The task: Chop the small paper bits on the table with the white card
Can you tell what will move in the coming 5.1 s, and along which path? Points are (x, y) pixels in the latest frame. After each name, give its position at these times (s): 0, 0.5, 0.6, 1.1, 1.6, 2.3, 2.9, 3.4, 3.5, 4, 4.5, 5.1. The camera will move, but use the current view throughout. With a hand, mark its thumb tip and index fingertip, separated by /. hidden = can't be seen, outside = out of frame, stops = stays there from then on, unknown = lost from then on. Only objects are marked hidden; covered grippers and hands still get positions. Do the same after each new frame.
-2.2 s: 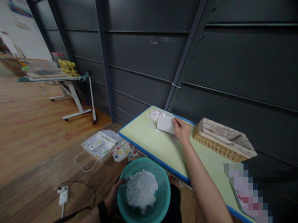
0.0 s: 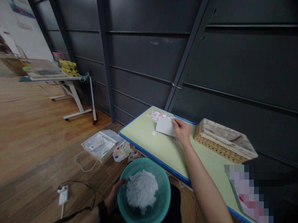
white card: (165, 126) (164, 127) (163, 128) (161, 132) (157, 137) (175, 118) (167, 122) (165, 122) (165, 122) (166, 122) (164, 122) (163, 123)
teal plastic basket of shredded paper: (144, 190) (144, 190) (144, 191) (140, 183) (140, 181) (140, 182) (139, 182) (140, 183) stops
small white paper scraps: (154, 133) (154, 133) (154, 133) (148, 140) (144, 146) hidden hidden hidden hidden hidden hidden hidden
left hand: (127, 179)/(134, 179) (129, 181)/(134, 179) (128, 179)/(134, 179) (124, 169)/(126, 171) (123, 166)/(125, 168) (122, 167)/(125, 168) (122, 168)/(125, 170) (121, 168)/(125, 161) (121, 168)/(125, 161) (121, 168)/(125, 162) (122, 169)/(127, 163) (122, 169)/(128, 172)
right hand: (174, 121)/(173, 120) (174, 122)/(172, 121) (172, 122)/(171, 122) (169, 125)/(167, 124) (163, 130)/(162, 130) (184, 118)/(184, 120) (174, 123)/(173, 124) (172, 123)/(171, 123) (172, 123)/(171, 123) (172, 122)/(171, 122) (170, 122)/(169, 122) (170, 122)/(169, 122)

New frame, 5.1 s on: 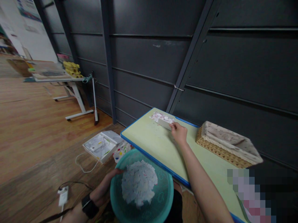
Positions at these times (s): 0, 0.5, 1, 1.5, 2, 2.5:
white card: (165, 125) (160, 121) (163, 130) (158, 130) (182, 136) (169, 123)
teal plastic basket of shredded paper: (142, 188) (142, 187) (143, 190) (148, 196) (146, 192) (145, 189)
right hand: (171, 125)/(171, 124) (167, 120)/(166, 120) (171, 131)/(172, 132) (166, 128)/(165, 129) (189, 134)/(190, 136) (174, 120)/(175, 119)

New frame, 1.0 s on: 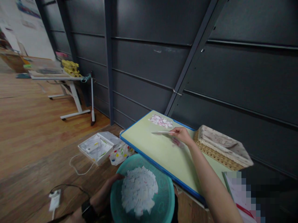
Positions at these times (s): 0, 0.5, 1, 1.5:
white card: (162, 133) (157, 133) (180, 139) (168, 126)
teal plastic basket of shredded paper: (142, 192) (146, 199) (144, 195) (143, 191)
right hand: (170, 134)/(171, 135) (165, 131)/(164, 132) (187, 137)/(187, 139) (173, 123)/(173, 123)

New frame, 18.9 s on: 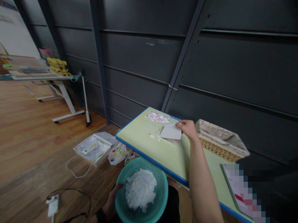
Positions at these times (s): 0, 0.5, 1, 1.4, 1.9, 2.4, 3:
white card: (171, 132) (166, 133) (169, 140) (163, 146) (156, 158) (151, 158) (153, 155)
teal plastic basket of shredded paper: hidden hidden (142, 192) (141, 184) (138, 180) stops
small white paper scraps: (155, 138) (156, 140) (158, 141) (154, 143) (146, 156) (141, 152) (142, 152)
right hand: (177, 125)/(176, 126) (172, 126)/(171, 127) (178, 142)/(176, 139) (174, 152)/(169, 149) (169, 162)/(164, 160) (162, 164)/(156, 159) (165, 162)/(160, 158)

